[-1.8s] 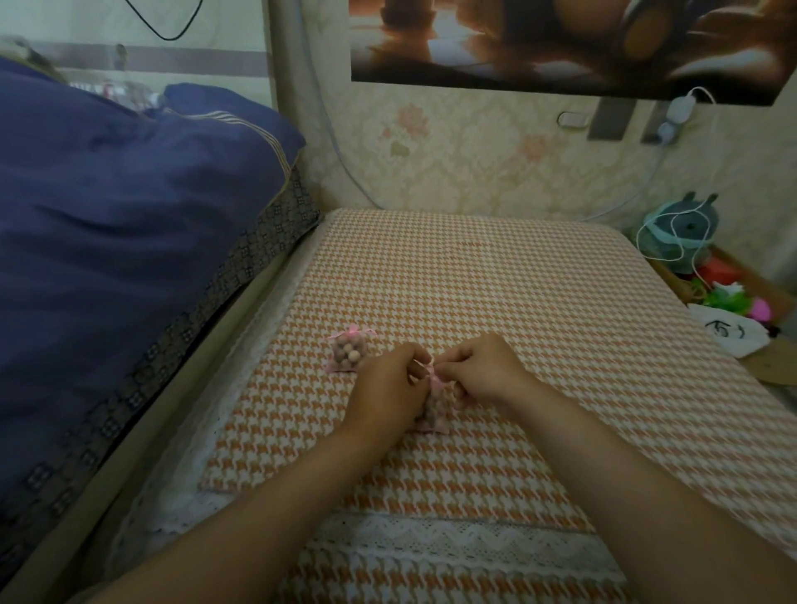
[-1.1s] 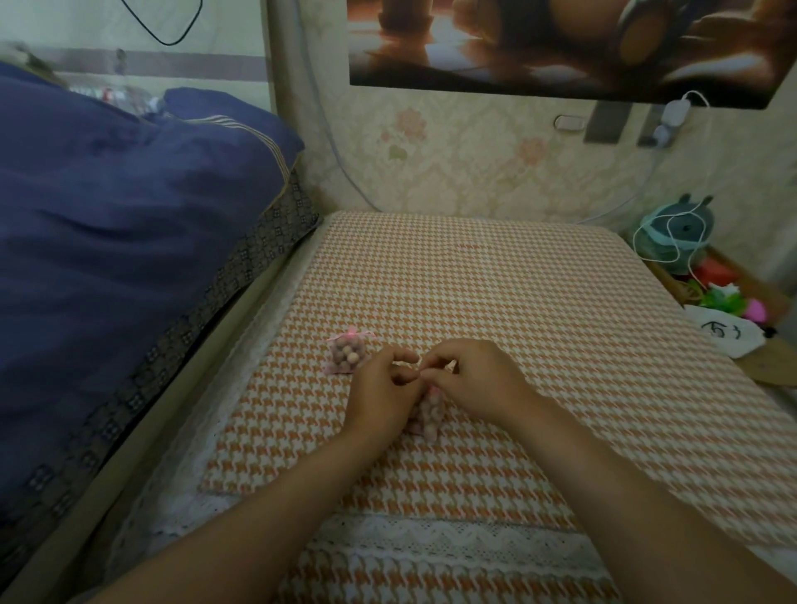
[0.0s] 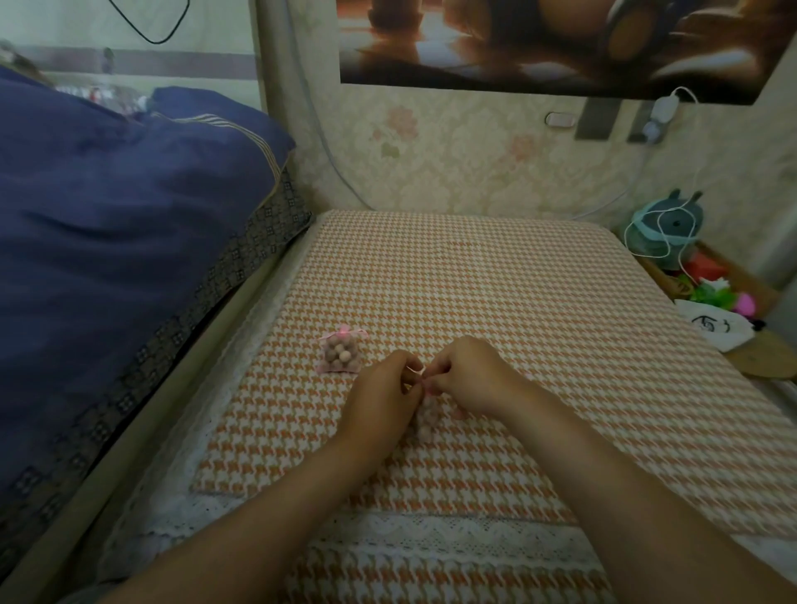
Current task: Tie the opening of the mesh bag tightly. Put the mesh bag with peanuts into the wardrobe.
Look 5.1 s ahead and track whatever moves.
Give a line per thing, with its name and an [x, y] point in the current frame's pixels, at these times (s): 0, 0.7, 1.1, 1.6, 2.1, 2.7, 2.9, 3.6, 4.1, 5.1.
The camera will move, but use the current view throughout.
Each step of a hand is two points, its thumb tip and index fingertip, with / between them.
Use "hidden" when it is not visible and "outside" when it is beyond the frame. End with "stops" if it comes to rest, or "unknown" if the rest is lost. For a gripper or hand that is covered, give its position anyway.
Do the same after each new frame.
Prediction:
pink mesh bag of peanuts: [425, 408] [421, 396] [414, 389] [418, 397] [422, 379] [423, 388] [420, 389] [432, 377] [509, 376] [532, 331]
pink mesh bag of peanuts: [340, 351] [340, 351] [340, 351] [340, 351] [340, 351] [340, 351] [340, 351] [370, 358] [471, 377] [492, 321]
left hand: [422, 381]/[421, 368] [431, 397]/[416, 374] [427, 388]/[425, 378] [406, 379]/[405, 389] [399, 363]/[402, 375] [400, 367]/[403, 377] [399, 362]/[402, 360] [372, 363]/[383, 345] [484, 394]/[477, 348] [498, 336]/[504, 310]
right hand: [424, 383]/[421, 389] [428, 380]/[427, 392] [425, 377]/[422, 387] [434, 386]/[432, 389] [433, 357]/[430, 368] [440, 369]/[437, 379] [420, 366]/[437, 349] [421, 395]/[422, 354] [489, 391]/[502, 344] [521, 335]/[529, 301]

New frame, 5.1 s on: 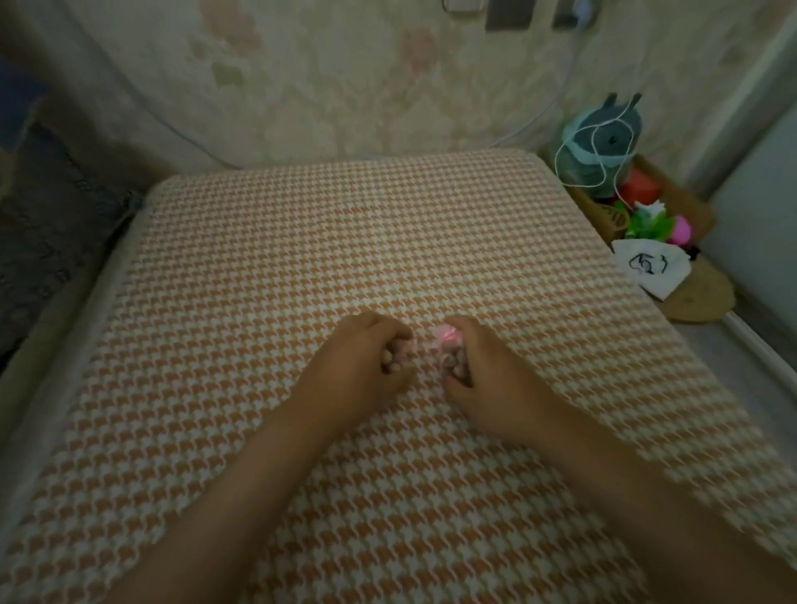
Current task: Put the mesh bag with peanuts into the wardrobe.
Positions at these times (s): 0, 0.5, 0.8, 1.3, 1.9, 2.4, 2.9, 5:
pink mesh bag of peanuts: [452, 355] outside hidden hidden hidden hidden hidden hidden
pink mesh bag of peanuts: [395, 356] outside hidden hidden hidden hidden hidden hidden
left hand: [408, 372]/[412, 331] outside unknown
right hand: [437, 365]/[444, 309] outside unknown

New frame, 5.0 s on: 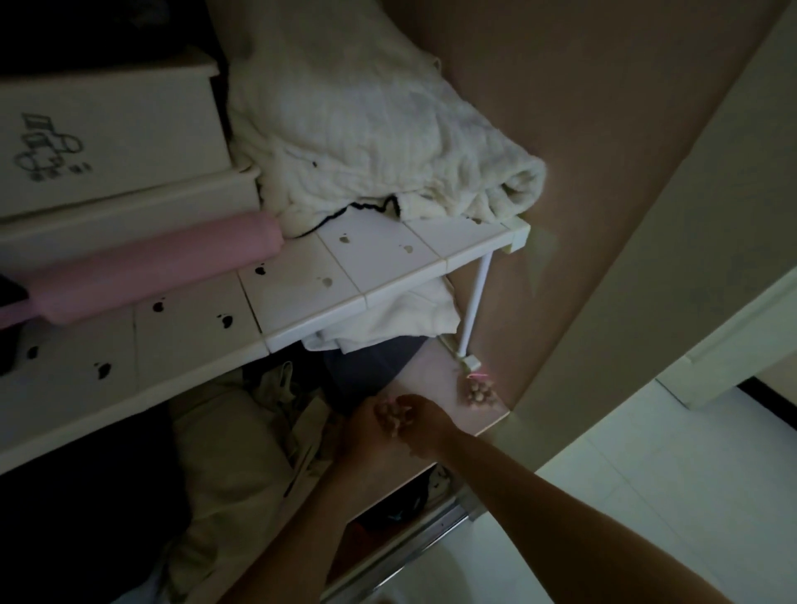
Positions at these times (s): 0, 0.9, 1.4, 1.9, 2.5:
pink mesh bag of peanuts: [395, 417] [636, 313] hidden hidden outside
left hand: [392, 422]/[390, 406] [660, 321]/[630, 281] unknown
right hand: [408, 413]/[405, 426] [619, 358]/[639, 270] unknown

